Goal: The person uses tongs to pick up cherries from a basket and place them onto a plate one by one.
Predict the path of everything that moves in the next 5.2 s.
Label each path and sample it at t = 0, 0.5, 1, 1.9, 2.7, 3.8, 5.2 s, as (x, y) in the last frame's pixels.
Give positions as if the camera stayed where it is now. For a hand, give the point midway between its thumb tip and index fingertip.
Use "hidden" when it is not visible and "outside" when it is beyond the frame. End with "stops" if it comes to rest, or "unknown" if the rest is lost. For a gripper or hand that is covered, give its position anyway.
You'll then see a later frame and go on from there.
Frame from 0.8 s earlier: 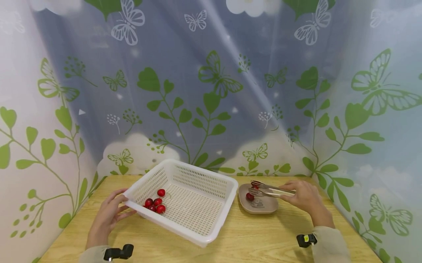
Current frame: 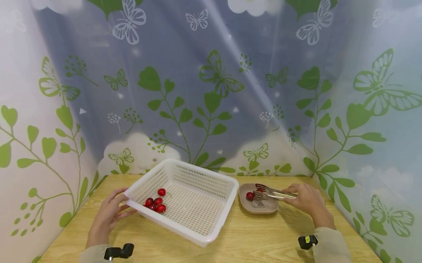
metal tongs: (276, 193) (276, 193) (276, 192) (272, 181) (265, 180) (229, 175) (196, 168)
right hand: (278, 193) (279, 194) (279, 192) (275, 181) (268, 180) (235, 173) (204, 165)

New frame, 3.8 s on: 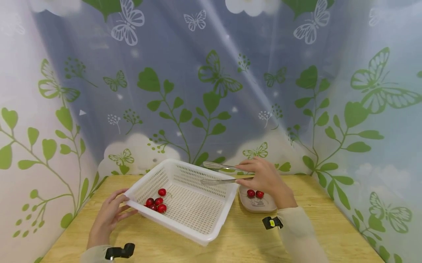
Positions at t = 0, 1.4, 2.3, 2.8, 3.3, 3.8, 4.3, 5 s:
metal tongs: (228, 174) (196, 167) (182, 175) (177, 180) (176, 183) (175, 187) (175, 188) (177, 182)
right hand: (235, 173) (203, 165) (190, 172) (186, 176) (184, 179) (184, 183) (183, 184) (186, 178)

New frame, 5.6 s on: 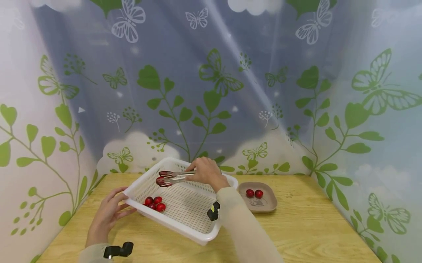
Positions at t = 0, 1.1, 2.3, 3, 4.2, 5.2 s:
metal tongs: (177, 176) (188, 172) (223, 175) (244, 178) (269, 182) (273, 186)
red cherry: (160, 180) (167, 175) (200, 176) (219, 177) (244, 180) (248, 183)
right hand: (187, 173) (198, 170) (232, 174) (250, 177) (274, 184) (278, 186)

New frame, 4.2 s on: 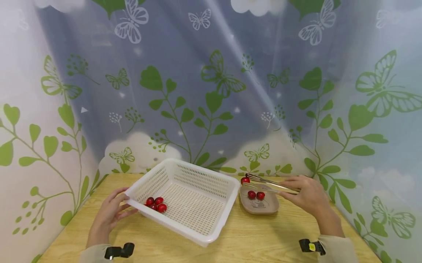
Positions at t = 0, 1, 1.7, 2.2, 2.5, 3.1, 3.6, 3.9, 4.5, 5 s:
metal tongs: (271, 184) (275, 188) (276, 192) (275, 196) (275, 197) (275, 199) (275, 200) (274, 195) (271, 187) (260, 185)
red cherry: (245, 181) (250, 184) (253, 190) (254, 194) (254, 195) (256, 198) stops
right hand: (276, 186) (280, 188) (280, 192) (279, 196) (279, 197) (278, 199) (279, 199) (278, 194) (275, 186) (264, 184)

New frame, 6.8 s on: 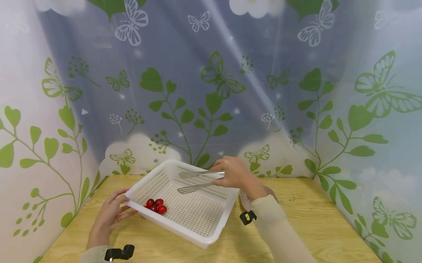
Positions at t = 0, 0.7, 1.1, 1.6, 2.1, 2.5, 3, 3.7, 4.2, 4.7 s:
metal tongs: (201, 180) (179, 184) (171, 191) (166, 197) (166, 200) (166, 197) (169, 186) (187, 178) (206, 183) (226, 189)
dark red cherry: (154, 208) (154, 208) (154, 208) (154, 207) (154, 207) (153, 202) (153, 193) (164, 182) (181, 183) (199, 188)
right hand: (211, 176) (190, 178) (182, 184) (178, 190) (177, 192) (179, 190) (182, 181) (197, 175) (215, 180) (233, 187)

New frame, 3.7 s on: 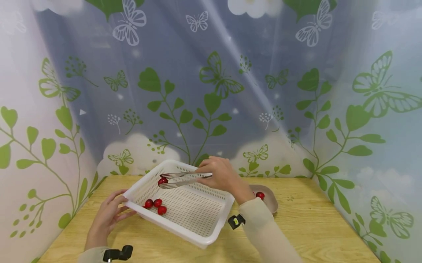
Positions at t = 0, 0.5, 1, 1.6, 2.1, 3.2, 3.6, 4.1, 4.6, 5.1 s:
metal tongs: (185, 178) (205, 183) (224, 189) (232, 191) (242, 187) (263, 185) (270, 186) (274, 190) (277, 194) (277, 188)
dark red cherry: (163, 182) (179, 184) (198, 188) (206, 190) (216, 185) (237, 182) (244, 184) (251, 188) (258, 194) (259, 198)
right hand: (196, 175) (214, 180) (232, 187) (238, 190) (249, 187) (268, 186) (273, 186) (278, 191) (281, 195) (280, 189)

